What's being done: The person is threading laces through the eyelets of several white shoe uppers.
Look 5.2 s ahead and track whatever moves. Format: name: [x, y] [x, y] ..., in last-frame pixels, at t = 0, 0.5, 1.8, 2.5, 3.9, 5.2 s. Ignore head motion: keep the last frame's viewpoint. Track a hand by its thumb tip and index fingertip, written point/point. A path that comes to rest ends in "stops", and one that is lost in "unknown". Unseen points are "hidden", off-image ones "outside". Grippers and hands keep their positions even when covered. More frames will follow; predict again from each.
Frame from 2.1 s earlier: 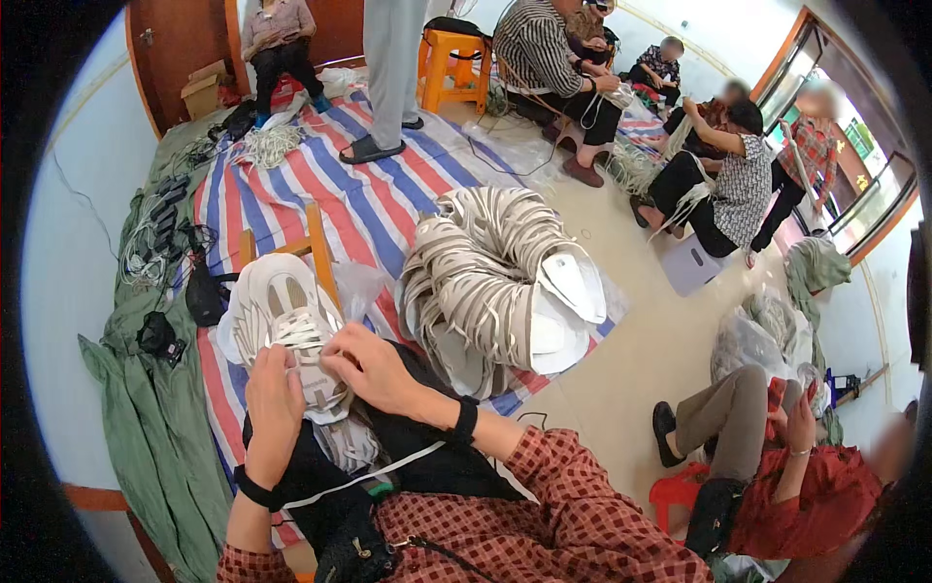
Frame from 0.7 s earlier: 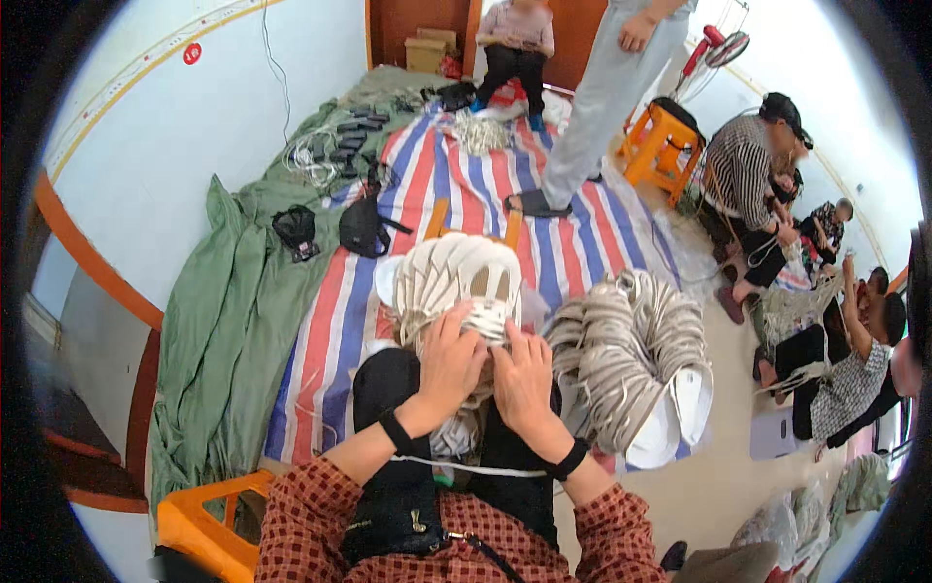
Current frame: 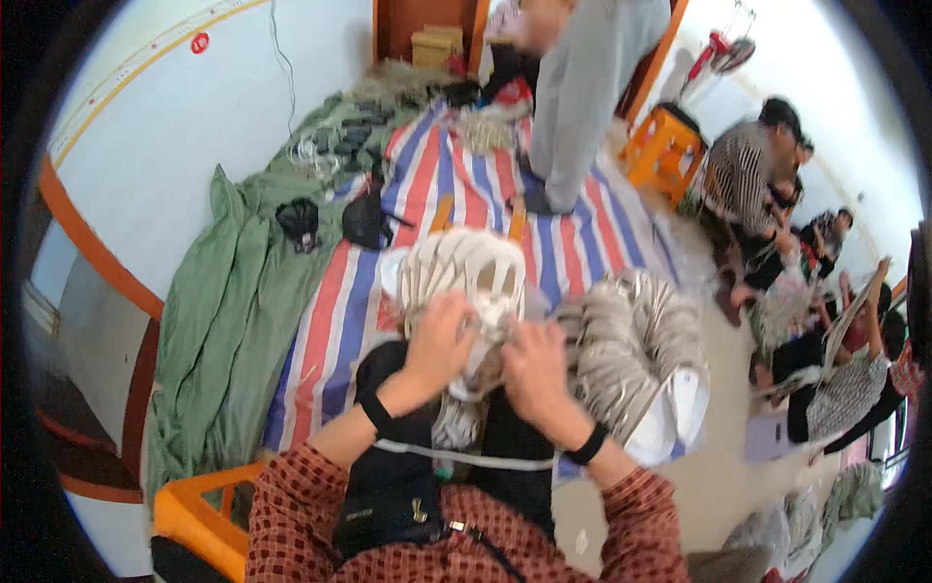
white flat shoelace: [488, 318] [496, 321] [499, 333] [487, 323] [479, 330] [488, 328]
left hand: [467, 332]/[469, 317] [486, 337]/[488, 326] [485, 322]/[489, 314] [442, 299]/[441, 294] [436, 340]/[435, 335] [462, 331]/[458, 317]
right hand: [510, 365]/[511, 355] [508, 352]/[517, 334] [526, 376]/[523, 364] [532, 385]/[526, 384] [545, 448]/[541, 446] [590, 445]/[591, 435]

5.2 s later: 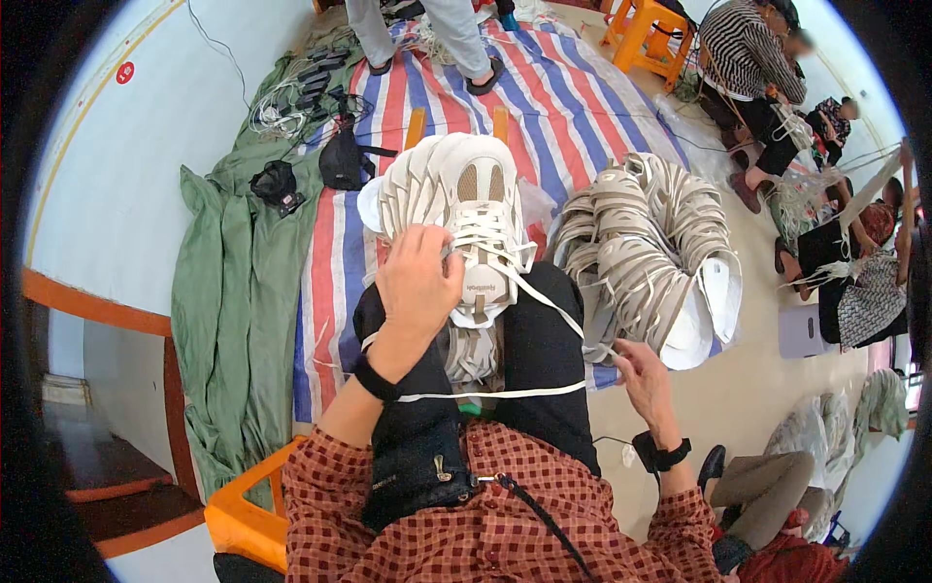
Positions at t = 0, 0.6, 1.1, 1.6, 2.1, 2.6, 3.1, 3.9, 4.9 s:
white flat shoelace: [484, 245] [485, 244] [480, 251] [475, 241] [468, 257] [470, 247] [462, 245] [481, 246] [481, 245]
left hand: [452, 255]/[444, 241] [453, 271]/[436, 259] [441, 298]/[418, 272] [460, 333]/[454, 341] [385, 344]/[402, 343] [264, 332]/[271, 332] [415, 286]/[423, 262] [450, 290]/[449, 289] [455, 249]/[456, 237]
right hand: [621, 357]/[621, 345] [553, 317]/[548, 302] [536, 281]/[534, 272] [508, 262]/[517, 248] [523, 261]/[529, 251] [511, 254]/[517, 252] [508, 265]/[501, 257] [518, 248]/[505, 240] [518, 239]/[502, 228]

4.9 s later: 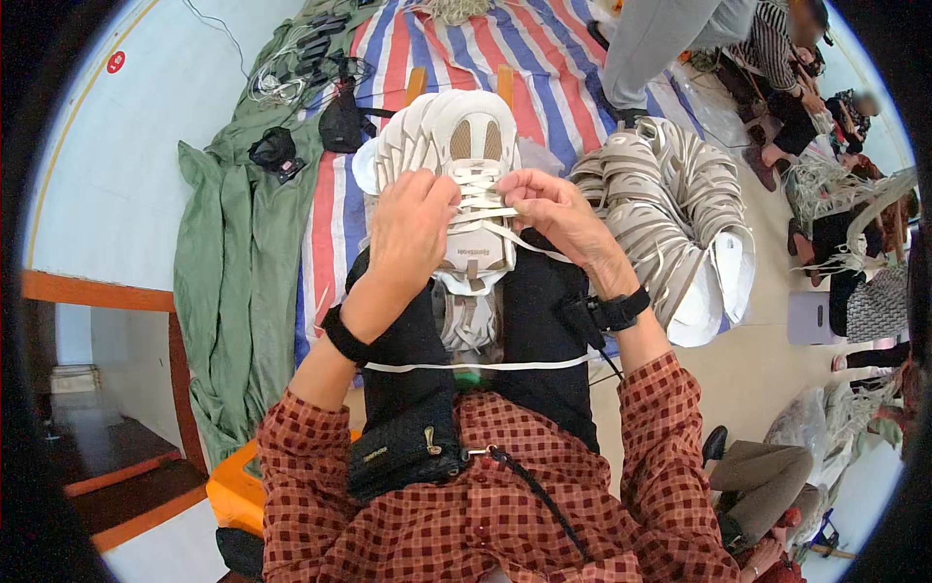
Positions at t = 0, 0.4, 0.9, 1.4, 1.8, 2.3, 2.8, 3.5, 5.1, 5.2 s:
white flat shoelace: [478, 207] [464, 205] [483, 205] [481, 207] [484, 198] [477, 203] [467, 192] [483, 201] [462, 187] [458, 187]
left hand: [450, 211]/[450, 198] [314, 352]/[313, 330] [460, 221]/[459, 216] [446, 223]/[444, 217] [454, 225]/[467, 219] [446, 219]/[440, 197] [432, 212]/[428, 194] [446, 221]/[451, 212] [446, 225]/[432, 200] [444, 225]/[429, 198]
right hand: [518, 201]/[501, 188] [492, 211]/[487, 197] [526, 222]/[525, 222] [523, 239]/[522, 252] [573, 232]/[552, 205] [522, 240]/[520, 257] [473, 219]/[483, 212] [534, 225]/[539, 230] [479, 219]/[482, 208] [477, 215]/[480, 205]

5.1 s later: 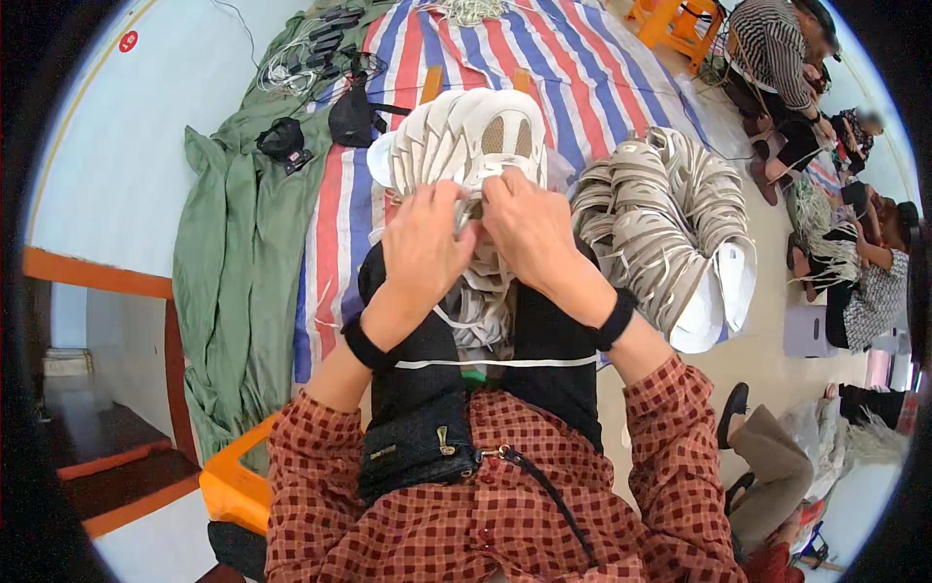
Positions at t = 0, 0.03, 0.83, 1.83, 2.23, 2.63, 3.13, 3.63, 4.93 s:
white flat shoelace: [485, 184] [480, 184] [502, 197] [479, 208] [485, 208] [492, 203] [493, 202] [491, 196] [498, 199]
left hand: [466, 220]/[455, 194] [464, 220]/[452, 193] [452, 242]/[482, 214] [344, 200]/[362, 178] [195, 261]/[189, 235] [169, 282]/[172, 263] [358, 272]/[368, 262] [510, 267]/[515, 236] [459, 229]/[456, 211]
right hand: [499, 217]/[503, 206] [497, 213]/[501, 203] [566, 223]/[561, 222] [608, 261]/[593, 255] [752, 309]/[753, 293] [749, 326]/[748, 313] [554, 230]/[554, 223] [535, 222]/[536, 216] [535, 235]/[548, 216]

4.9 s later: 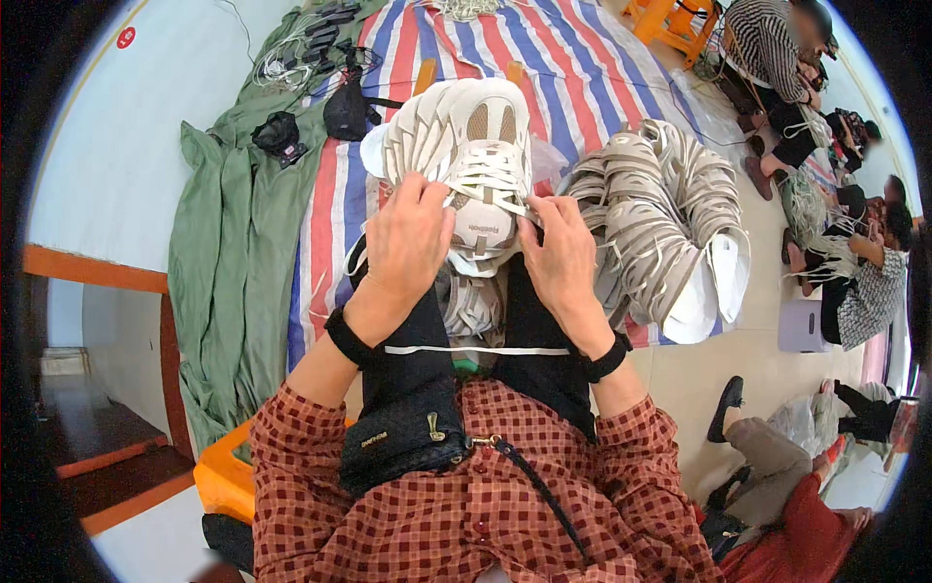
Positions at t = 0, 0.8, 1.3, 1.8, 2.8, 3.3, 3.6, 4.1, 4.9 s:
white flat shoelace: [486, 187] [485, 184] [464, 168] [484, 190] [483, 183] [497, 187] [481, 189] stops
left hand: [447, 215]/[444, 197] [435, 205]/[441, 188] [423, 202]/[430, 193] [492, 348]/[494, 344] [432, 320]/[432, 313] [467, 197]/[467, 187] [451, 195]/[448, 191] [483, 284]/[485, 265] [206, 274]/[214, 279]
right hand: [523, 223]/[536, 204] [546, 192]/[547, 181] [462, 218]/[467, 209] [558, 186]/[557, 184] [485, 371]/[473, 360] [451, 252]/[436, 260] [565, 299]/[565, 316] [608, 268]/[608, 257] [531, 203]/[539, 202]

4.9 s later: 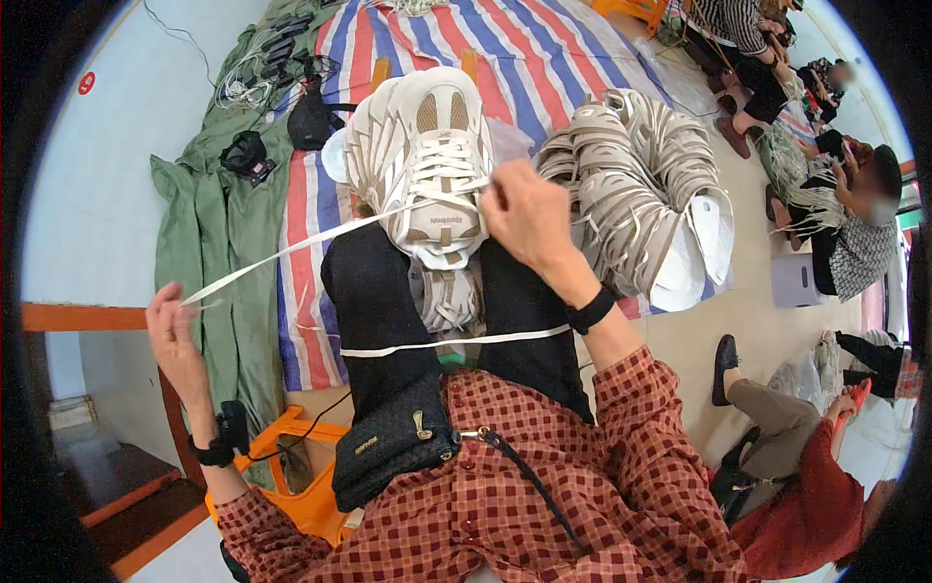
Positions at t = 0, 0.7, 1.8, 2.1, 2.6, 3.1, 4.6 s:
left hand: [184, 306]/[192, 309] [411, 199]/[403, 193] [220, 303]/[225, 295] [145, 293]/[145, 278] [245, 244]/[253, 233] [385, 209]/[383, 204] [406, 243]/[417, 229]
right hand: [491, 187]/[500, 184] [487, 296]/[486, 293] [695, 187]/[689, 171] [740, 178]/[736, 167] [506, 212]/[503, 204] [493, 195]/[496, 195] [465, 297]/[460, 283]

